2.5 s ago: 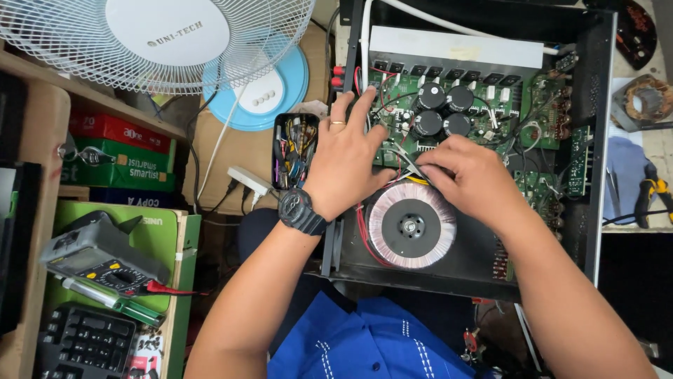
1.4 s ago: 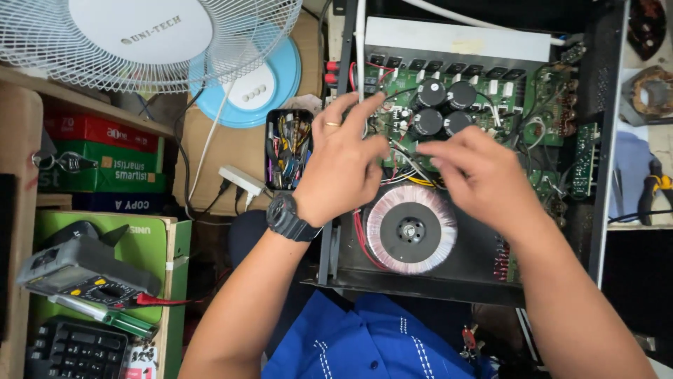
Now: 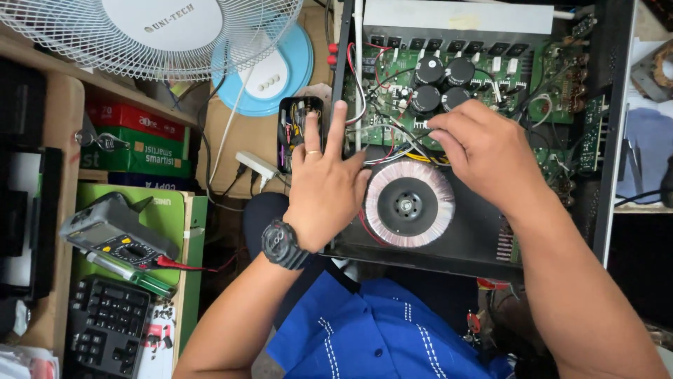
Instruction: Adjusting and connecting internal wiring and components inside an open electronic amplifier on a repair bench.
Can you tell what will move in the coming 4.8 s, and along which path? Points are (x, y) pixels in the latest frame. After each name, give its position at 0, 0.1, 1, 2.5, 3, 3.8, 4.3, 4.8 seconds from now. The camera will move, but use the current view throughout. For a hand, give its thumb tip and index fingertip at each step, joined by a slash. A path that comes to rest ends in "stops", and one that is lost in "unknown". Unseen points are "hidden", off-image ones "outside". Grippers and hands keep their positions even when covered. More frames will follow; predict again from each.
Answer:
open black amplifier chassis: (473, 132) (473, 132) (473, 135) (457, 133) stops
left hand: (365, 172)/(361, 159) (368, 172)/(360, 160) (375, 143)/(348, 110) (361, 122)/(346, 92) (363, 124)/(350, 95) stops
right hand: (435, 130)/(431, 126) (436, 131)/(431, 127) (431, 138)/(425, 130) (370, 72)/(364, 65) (367, 68)/(367, 68) (371, 76)/(380, 78) stops

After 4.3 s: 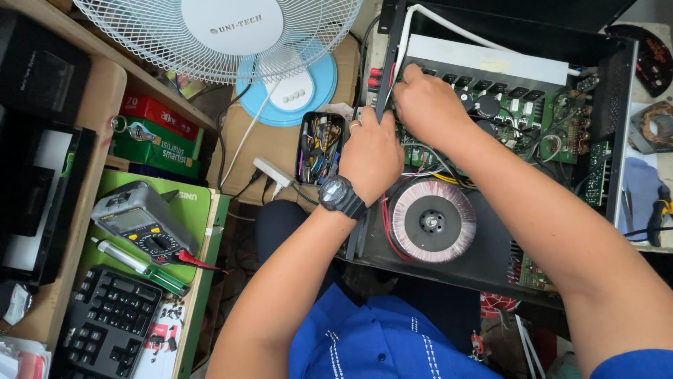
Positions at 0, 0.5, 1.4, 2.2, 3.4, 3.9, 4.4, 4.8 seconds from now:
left hand: (392, 140)/(387, 119) (394, 142)/(388, 117) (387, 140)/(389, 113) (384, 122)/(367, 104) (384, 118)/(372, 109) (383, 129)/(370, 106) (381, 124)/(373, 112) (379, 124)/(372, 110)
right hand: (407, 102)/(413, 106) (403, 101)/(410, 102) (402, 99)/(405, 103) (402, 103)/(406, 98) (400, 98)/(400, 101) (521, 89)/(502, 86) (511, 127)/(501, 118) (506, 112)/(501, 109)

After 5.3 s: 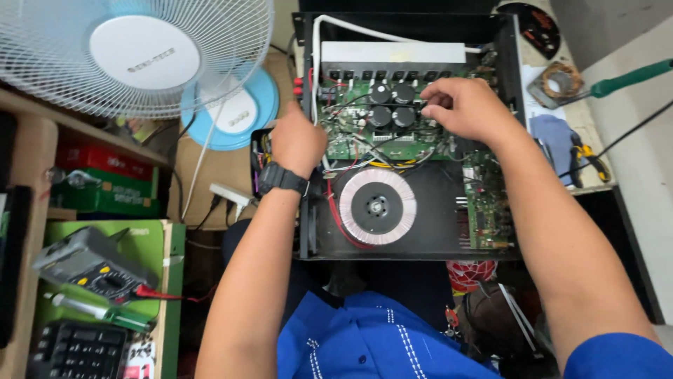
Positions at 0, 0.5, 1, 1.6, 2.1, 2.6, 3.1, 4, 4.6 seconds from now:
thin black wire: (366, 97) (367, 97) (367, 96) (369, 96) (370, 97) (369, 99) (367, 98) (379, 109) (375, 117)
left hand: (313, 126)/(300, 118) (317, 129)/(295, 112) (318, 128)/(296, 110) (319, 129)/(296, 112) (323, 127)/(297, 108) (330, 101)/(345, 95) (321, 79)/(337, 67) (355, 117)/(367, 111) (359, 116)/(365, 118)
right hand: (430, 113)/(425, 102) (419, 104)/(416, 101) (415, 101)/(412, 99) (417, 95)/(414, 94) (415, 96)/(412, 93) (414, 97)/(409, 95) (422, 94)/(409, 92) (449, 88)/(430, 83) (480, 60)/(464, 57)

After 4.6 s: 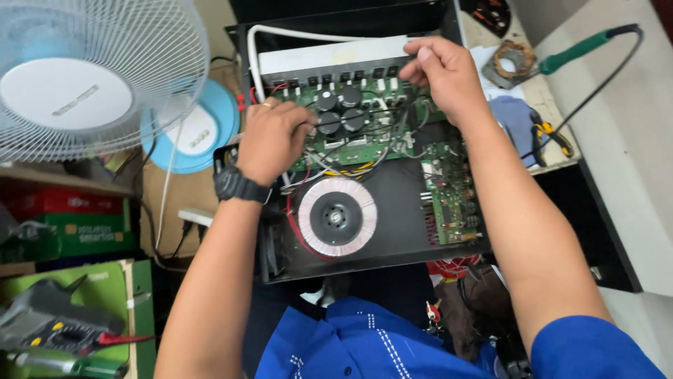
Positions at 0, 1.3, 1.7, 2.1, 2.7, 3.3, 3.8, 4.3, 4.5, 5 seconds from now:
thin black wire: (328, 122) (319, 113) (320, 112) (319, 111) (320, 109) (313, 99) (286, 91) (283, 109) hidden hidden
left hand: (308, 124)/(315, 126) (249, 94)/(254, 83) (250, 94)/(254, 80) (254, 93)/(260, 78) (255, 93)/(262, 80) (250, 111)/(245, 87) (261, 145)/(260, 129) (267, 143)/(274, 127) (270, 147)/(264, 130) (266, 145)/(266, 134)
right hand: (422, 51)/(406, 50) (369, 96)/(362, 93) (365, 97)/(359, 95) (361, 101)/(353, 98) (359, 106)/(348, 101) (356, 111)/(346, 106) (310, 93)/(288, 101) (285, 93)/(276, 99) (277, 115)/(277, 121) (275, 122)/(289, 118)

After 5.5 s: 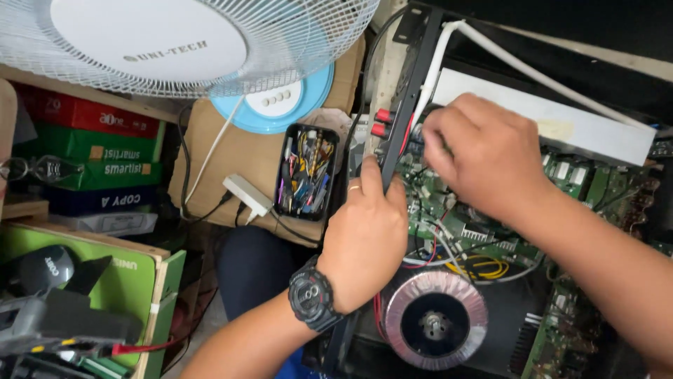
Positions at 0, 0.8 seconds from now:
right hand: (426, 129)/(435, 132) (479, 129)/(465, 123)

